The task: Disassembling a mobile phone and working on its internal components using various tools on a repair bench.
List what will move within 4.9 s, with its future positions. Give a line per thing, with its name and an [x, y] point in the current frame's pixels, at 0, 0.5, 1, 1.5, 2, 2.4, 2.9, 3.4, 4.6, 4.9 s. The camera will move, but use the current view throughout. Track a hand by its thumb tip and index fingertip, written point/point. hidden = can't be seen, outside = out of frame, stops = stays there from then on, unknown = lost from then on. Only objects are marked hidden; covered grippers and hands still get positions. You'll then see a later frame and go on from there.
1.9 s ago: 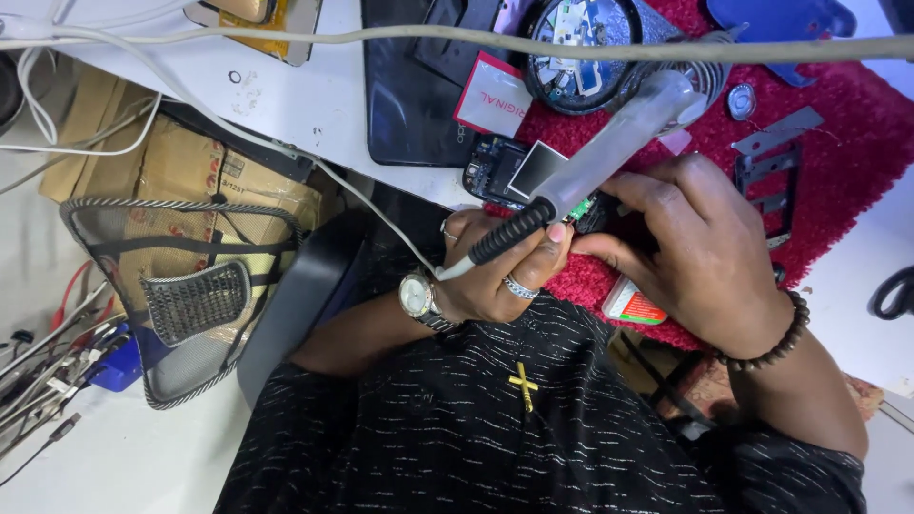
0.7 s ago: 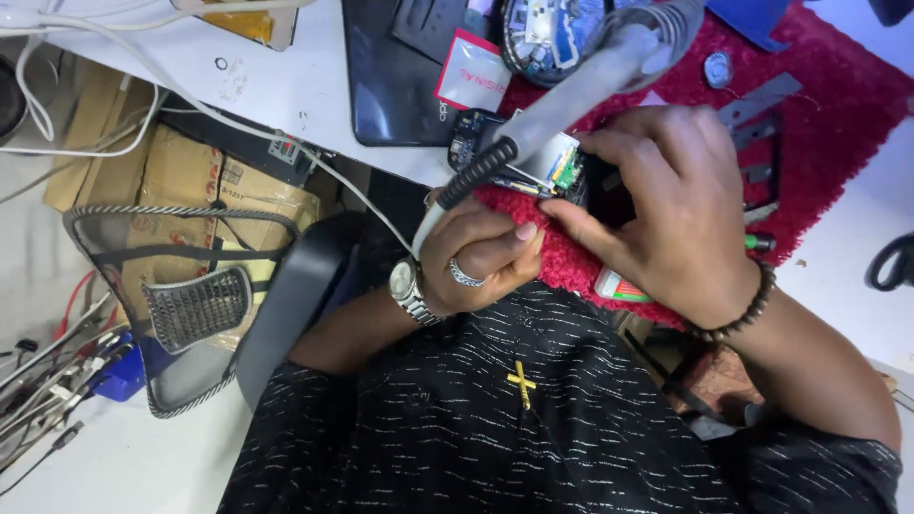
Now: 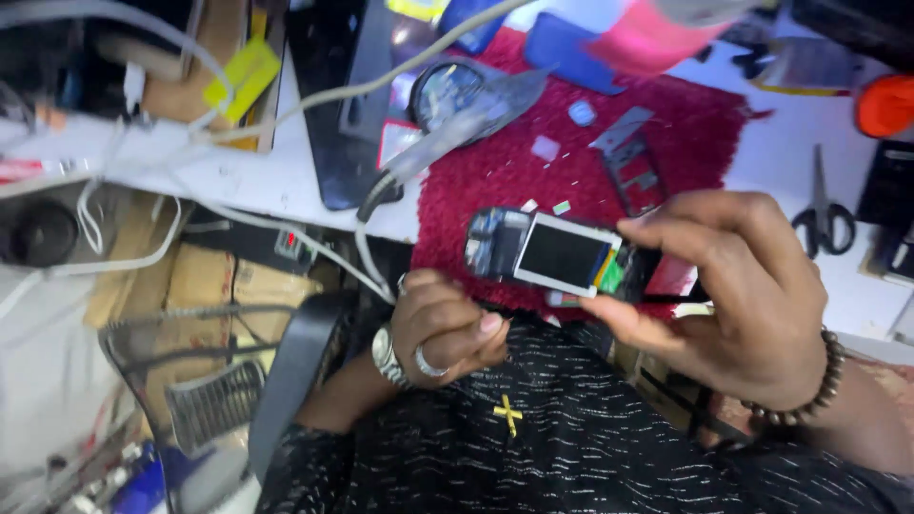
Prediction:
opened flip phone with loose screen: [571, 254] [579, 309] [576, 309] [575, 300] [539, 255] [487, 197] [477, 196] stops
left hand: [502, 325]/[491, 321] [502, 361]/[481, 352] [499, 365]/[471, 357] [499, 352]/[470, 352] [507, 355]/[498, 361] [497, 275]/[487, 275] [492, 262]/[479, 265] [480, 294]/[475, 300] [502, 307]/[505, 298] [495, 298]/[495, 289]
right hand: [585, 295]/[638, 220] [595, 362]/[628, 263] [596, 355]/[624, 262] [594, 343]/[621, 248] [557, 288]/[584, 217] [496, 226]/[521, 171] [512, 253]/[526, 198] [510, 298]/[510, 270] [520, 308]/[516, 294] [510, 310]/[506, 299]

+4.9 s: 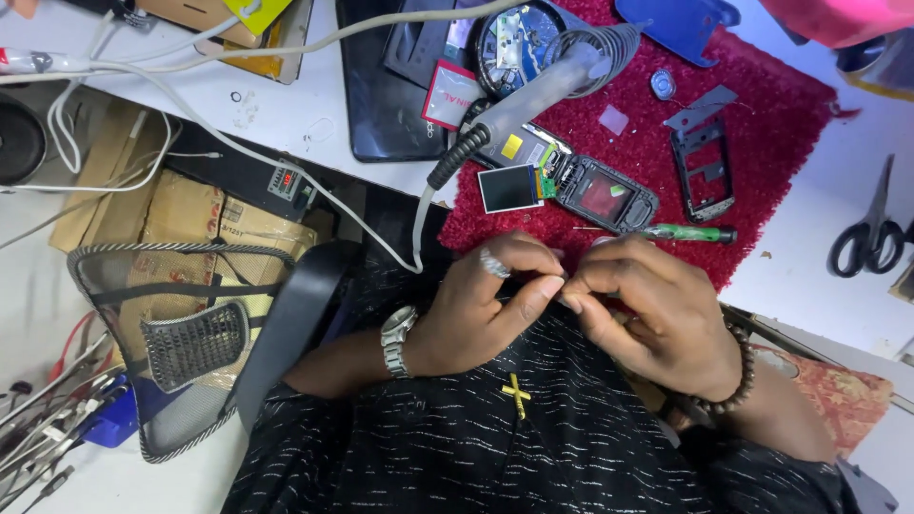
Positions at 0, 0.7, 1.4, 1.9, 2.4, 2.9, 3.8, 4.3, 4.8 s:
soldering iron with translucent handle: [533, 97] [533, 97] [533, 97] [533, 97] [573, 157] [679, 211] [841, 313] [865, 336] [876, 347]
left hand: [554, 284]/[555, 274] [557, 265]/[562, 265] [564, 240]/[559, 244] [548, 213]/[549, 213] [542, 224]/[527, 216] [584, 408]/[562, 412] [561, 217]/[550, 230] [553, 197]/[541, 219] [540, 196]/[531, 225]
right hand: [574, 301]/[569, 288] [579, 264]/[581, 269] [604, 222]/[604, 222] [529, 125]/[585, 49] [529, 149]/[566, 99] [646, 196]/[670, 162] [869, 340]/[810, 320] [856, 289]/[838, 267] [832, 326]/[823, 300]

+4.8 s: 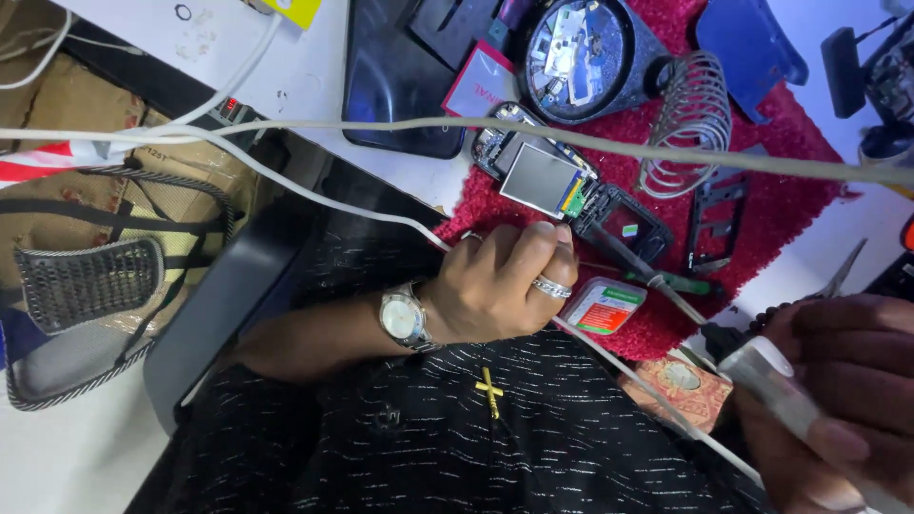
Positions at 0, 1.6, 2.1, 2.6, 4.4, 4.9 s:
soldering iron with translucent handle: [793, 400] [837, 403] [826, 425] [813, 419] [798, 420] [793, 423]
left hand: [562, 237]/[543, 263] [568, 242]/[550, 273] [565, 238]/[549, 276] [565, 243]/[551, 278] [569, 255]/[555, 271] [574, 265]/[556, 272]
right hand: [760, 373]/[761, 351] [855, 366]/[837, 369] [837, 402]/[836, 433] [841, 382]/[889, 404] [855, 361]/outside [817, 391]/outside

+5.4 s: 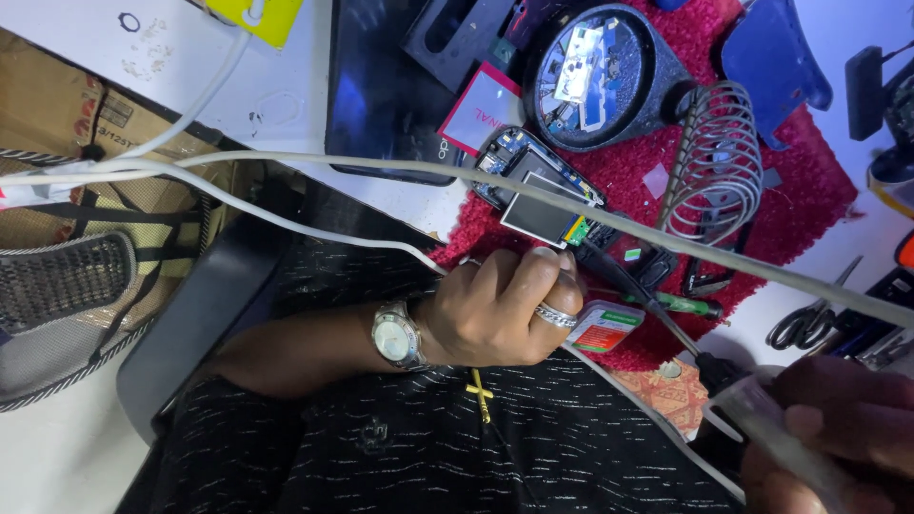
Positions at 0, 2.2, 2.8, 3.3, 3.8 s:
soldering iron with translucent handle: [778, 438] [833, 413] [820, 424] [805, 437] [803, 439]
left hand: [562, 259]/[544, 300] [562, 271]/[564, 269] [553, 263]/[557, 277] stops
right hand: [816, 400]/[857, 433] [832, 362]/[894, 402] unknown

